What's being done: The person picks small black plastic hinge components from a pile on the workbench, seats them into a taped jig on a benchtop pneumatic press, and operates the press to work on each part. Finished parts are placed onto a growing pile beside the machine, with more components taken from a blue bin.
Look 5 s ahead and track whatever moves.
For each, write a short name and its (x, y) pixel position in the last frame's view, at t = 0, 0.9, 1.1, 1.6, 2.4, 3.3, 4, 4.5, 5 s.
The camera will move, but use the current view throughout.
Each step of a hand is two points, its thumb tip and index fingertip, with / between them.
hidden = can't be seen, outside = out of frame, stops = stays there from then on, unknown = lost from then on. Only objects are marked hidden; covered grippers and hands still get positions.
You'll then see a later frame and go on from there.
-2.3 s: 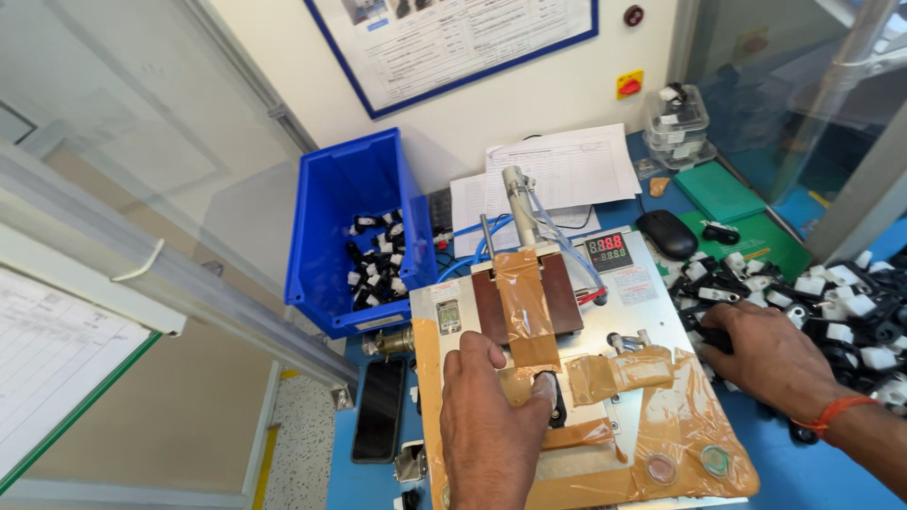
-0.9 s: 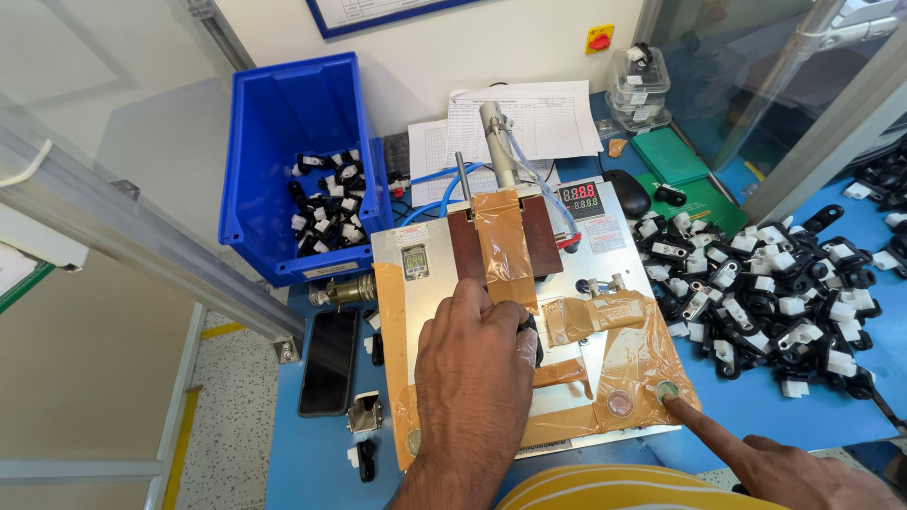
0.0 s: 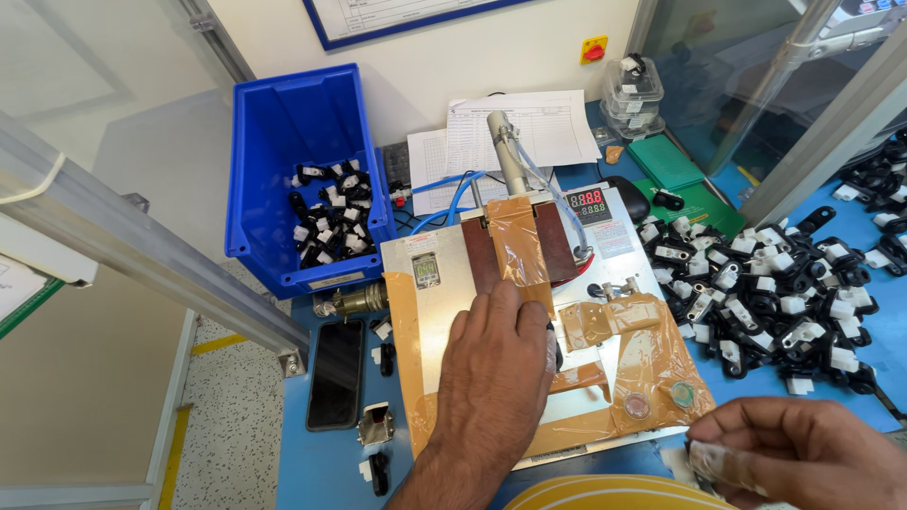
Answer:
black plastic hinge part with white clip: (554, 351) (389, 334) (343, 205) hidden hidden hidden hidden hidden hidden
black plastic hinge part with white clip: (700, 465) (605, 344) (602, 339) (604, 338) (599, 340) (570, 344) (547, 346) stops
left hand: (541, 351)/(534, 331) (406, 333)/(386, 318) (351, 193)/(325, 184) (455, 409)/(413, 396) (483, 455)/(435, 441) (470, 435)/(425, 410) (463, 423)/(418, 403) (467, 392)/(423, 372) (475, 412)/(432, 390)
right hand: (713, 455)/(707, 436) (577, 331)/(594, 322) (587, 336)/(608, 319) outside/(698, 409) (599, 341)/(622, 330) (572, 337)/(595, 320) (707, 487)/(727, 393) (713, 505)/(713, 410) (710, 504)/(707, 414)

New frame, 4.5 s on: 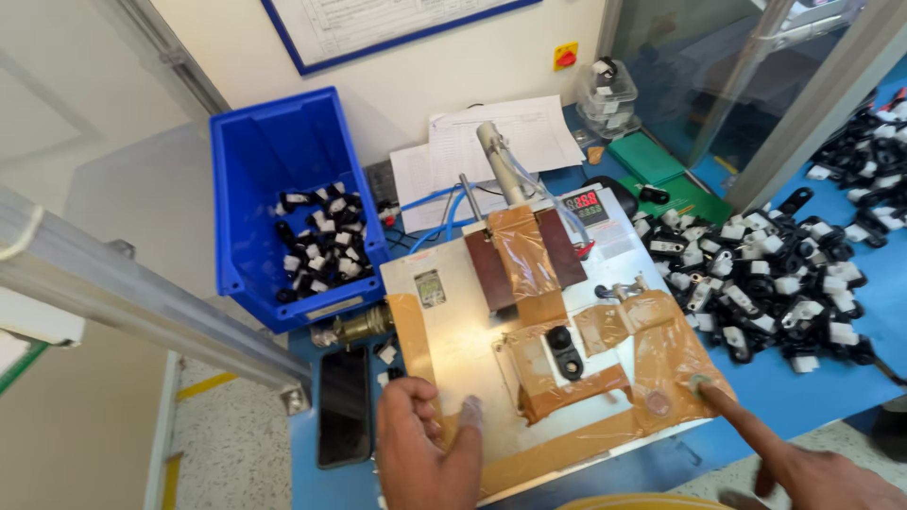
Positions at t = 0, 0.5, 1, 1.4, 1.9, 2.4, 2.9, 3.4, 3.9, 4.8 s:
black plastic hinge part with white clip: hidden hidden hidden hidden hidden hidden (689, 265) (749, 391) (748, 458) (666, 384)
left hand: (478, 407)/(431, 391) (487, 427)/(441, 409) (495, 420)/(452, 395) (543, 354)/(479, 326) (536, 354)/(468, 319) (533, 361)/(478, 327) (534, 360)/(480, 327) (546, 347)/(522, 307) (551, 354)/(534, 323) (546, 347)/(535, 323)
right hand: (729, 491)/(716, 395) (725, 489)/(710, 400) (727, 486)/(696, 402) (733, 418)/(750, 380) (728, 397)/(743, 375) (666, 281)/(648, 241) (699, 269)/(680, 246) (730, 403)/(722, 359) (725, 455)/(686, 387) (675, 381)/(686, 362)

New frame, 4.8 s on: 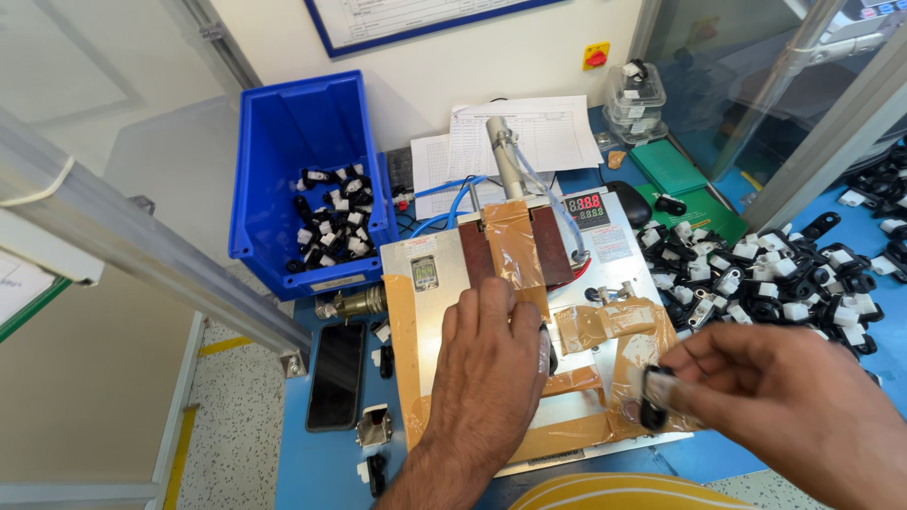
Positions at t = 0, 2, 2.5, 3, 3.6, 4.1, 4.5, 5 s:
black plastic hinge part with white clip: (655, 397) (543, 351) stops
black plastic hinge part with white clip: hidden hidden hidden hidden hidden hidden (693, 318) (700, 288)
left hand: (537, 344)/(529, 320) (488, 384)/(455, 339) (506, 387)/(473, 343) (507, 387)/(473, 344) (532, 345)/(482, 319) (533, 344)/(488, 313) (531, 349)/(500, 313) (533, 343)/(501, 312)
right hand: (666, 395)/(681, 378) (732, 505)/(705, 425) (712, 501)/(689, 430) (710, 500)/(690, 435) (716, 465)/(725, 408) (721, 420)/(738, 388) (675, 330)/(698, 313) (704, 291)/(714, 288)

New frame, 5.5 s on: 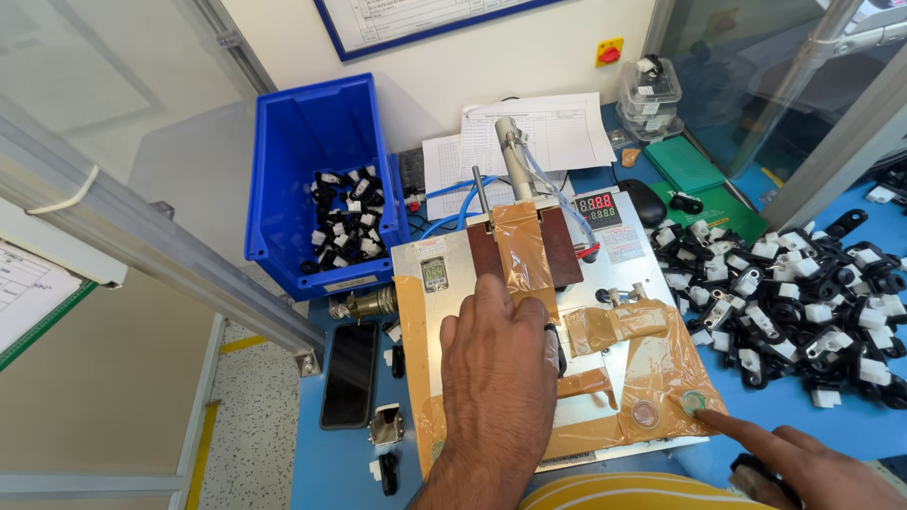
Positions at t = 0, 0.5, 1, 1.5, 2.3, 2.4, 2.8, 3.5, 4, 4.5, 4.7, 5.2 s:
black plastic hinge part with white clip: (557, 354) (557, 354) (564, 357) (446, 289) hidden hidden hidden hidden hidden hidden hidden hidden
black plastic hinge part with white clip: (751, 476) (737, 471) (704, 455) (556, 351) (548, 349) stops
left hand: (545, 348)/(534, 324) (550, 348)/(542, 337) (559, 364)/(549, 328) (471, 300)/(451, 280) (360, 224)/(337, 199) (406, 285)/(386, 252) (516, 391)/(505, 336) (541, 414)/(532, 352) (550, 362)/(517, 336) (530, 407)/(492, 383) (525, 423)/(485, 401) (554, 419)/(517, 388)
right hand: (739, 469)/(713, 419) (733, 459)/(726, 430) (721, 448)/(716, 419) (586, 351)/(604, 338) (733, 472)/(759, 402) (738, 506)/(765, 411) outside/(777, 415) outside/(744, 411) outside/(681, 403) (697, 489)/(649, 395) (698, 475)/(644, 393) (702, 468)/(640, 392)

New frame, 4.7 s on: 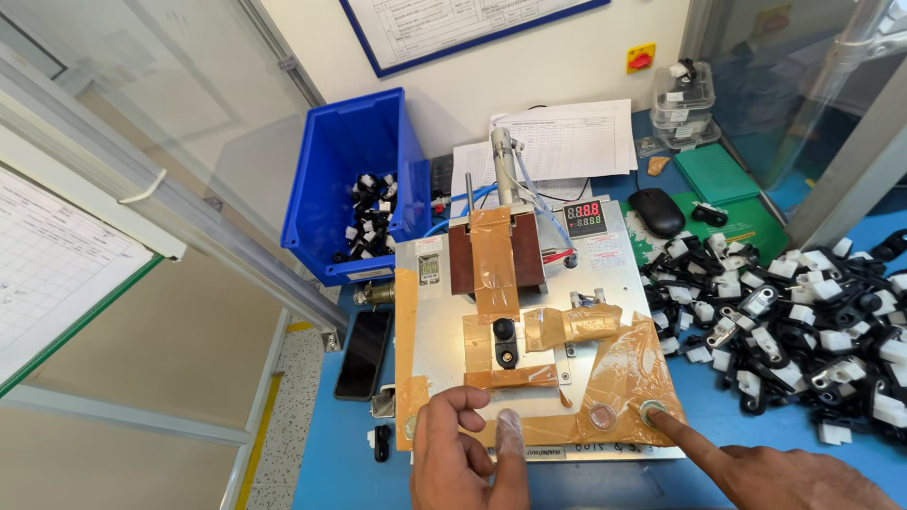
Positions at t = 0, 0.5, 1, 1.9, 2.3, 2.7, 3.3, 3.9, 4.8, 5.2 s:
left hand: (515, 418)/(480, 392) (543, 417)/(512, 384) (536, 416)/(504, 381) (533, 420)/(498, 387) (537, 421)/(503, 386) (535, 425)/(502, 391) (483, 427)/(453, 399) (395, 429)/(408, 390) (432, 437)/(418, 406) (419, 429)/(432, 406)
right hand: (711, 502)/(664, 410) (719, 496)/(660, 409) (728, 484)/(668, 408) (731, 495)/(673, 413) (716, 500)/(674, 414) (687, 494)/(655, 408) outside/(654, 425) outside/(703, 431) outside/(736, 461) outside/(733, 460)

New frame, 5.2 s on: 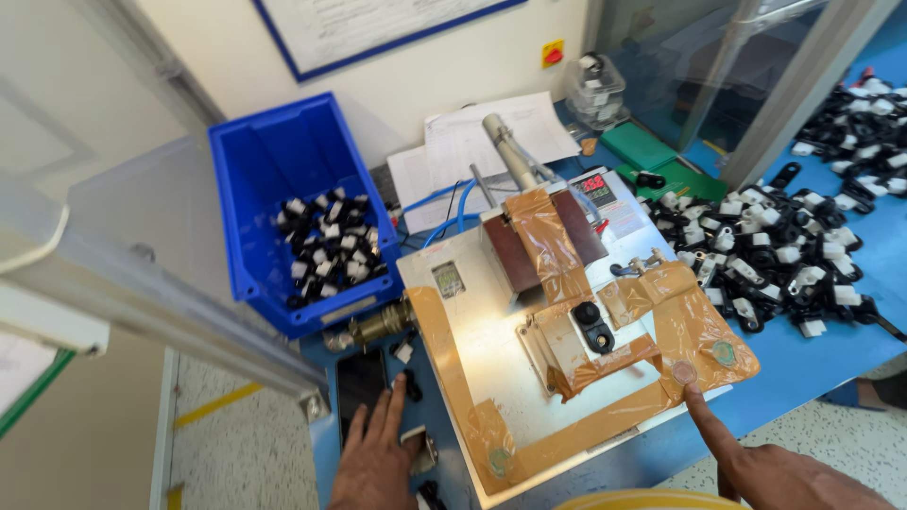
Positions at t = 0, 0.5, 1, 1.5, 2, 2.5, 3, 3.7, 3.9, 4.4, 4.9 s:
left hand: (408, 478)/(412, 447) (397, 464)/(404, 460) (485, 473)/(450, 455) (456, 454)/(421, 465) (462, 465)/(421, 467) (464, 472)/(403, 464) (457, 442)/(396, 418) (477, 422)/(416, 373) (476, 423)/(419, 374) (477, 421)/(416, 376) (475, 429)/(412, 385)
right hand: (718, 490)/(699, 391) (727, 457)/(689, 378) (736, 434)/(711, 390) (726, 410)/(699, 373) (732, 434)/(691, 368) (748, 473)/(703, 381) (756, 470)/(715, 397) (737, 457)/(705, 392) (734, 457)/(703, 392) (747, 453)/(707, 389) (747, 457)/(707, 378)

